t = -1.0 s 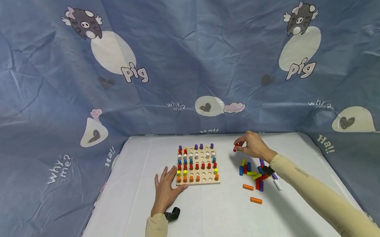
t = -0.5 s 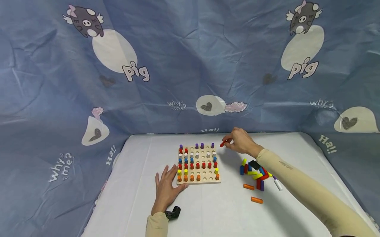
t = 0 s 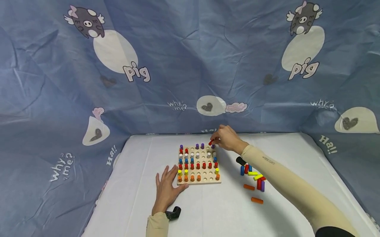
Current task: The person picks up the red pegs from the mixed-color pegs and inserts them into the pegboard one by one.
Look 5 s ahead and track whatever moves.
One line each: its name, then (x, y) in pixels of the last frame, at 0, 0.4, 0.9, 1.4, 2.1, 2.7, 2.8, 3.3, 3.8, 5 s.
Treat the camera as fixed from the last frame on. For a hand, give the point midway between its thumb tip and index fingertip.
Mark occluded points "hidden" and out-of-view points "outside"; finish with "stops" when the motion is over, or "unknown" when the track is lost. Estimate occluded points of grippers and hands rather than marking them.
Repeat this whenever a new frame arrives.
red peg: (211, 142) (204, 140) (197, 146) (193, 149) stops
right hand: (207, 142) (199, 140) (192, 145) (189, 147) stops

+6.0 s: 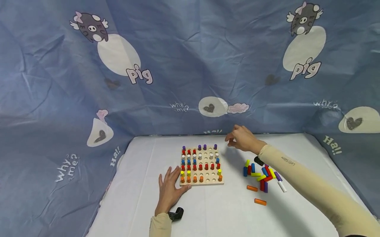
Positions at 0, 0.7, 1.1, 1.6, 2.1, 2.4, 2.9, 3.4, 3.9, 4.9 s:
red peg: (249, 170) (249, 170) (249, 171) (248, 170) (249, 169) (249, 169) (247, 169) (244, 168) (235, 158) (219, 143)
right hand: (223, 144) (246, 165) (246, 169) (244, 170) (244, 170) (244, 171) (242, 168) (239, 163) (231, 155) (215, 144)

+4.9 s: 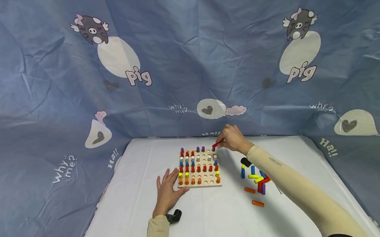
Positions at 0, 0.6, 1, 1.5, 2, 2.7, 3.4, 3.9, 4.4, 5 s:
red peg: (217, 144) (207, 145) (202, 148) (201, 149) (198, 153) stops
right hand: (213, 145) (203, 146) (198, 147) (196, 150) (193, 153) stops

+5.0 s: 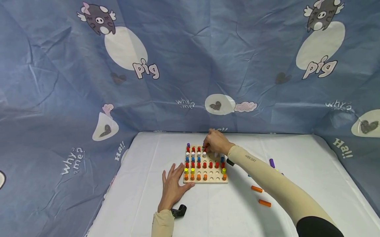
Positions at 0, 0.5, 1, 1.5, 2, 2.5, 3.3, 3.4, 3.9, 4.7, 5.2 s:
right hand: (201, 149) (200, 150) (200, 150) (203, 148) (221, 147) (254, 157) (270, 174) stops

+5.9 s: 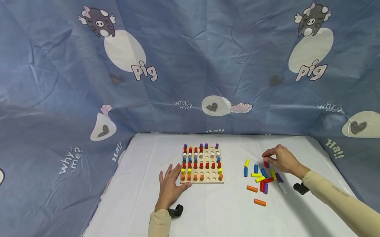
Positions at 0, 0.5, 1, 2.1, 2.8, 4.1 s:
red peg: (266, 163) (257, 152) (244, 146) (218, 137) (211, 144) (206, 149)
right hand: (259, 159) (251, 150) (242, 147) (216, 137) (207, 143) (201, 151)

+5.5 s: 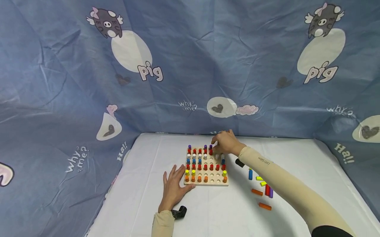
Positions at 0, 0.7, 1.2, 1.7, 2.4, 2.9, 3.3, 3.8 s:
red peg: (267, 190) (267, 190) (267, 190) (268, 189) (265, 189) (265, 189) (264, 190) (270, 200)
right hand: (209, 147) (242, 157) (262, 177) (262, 189) (260, 190) (258, 192) stops

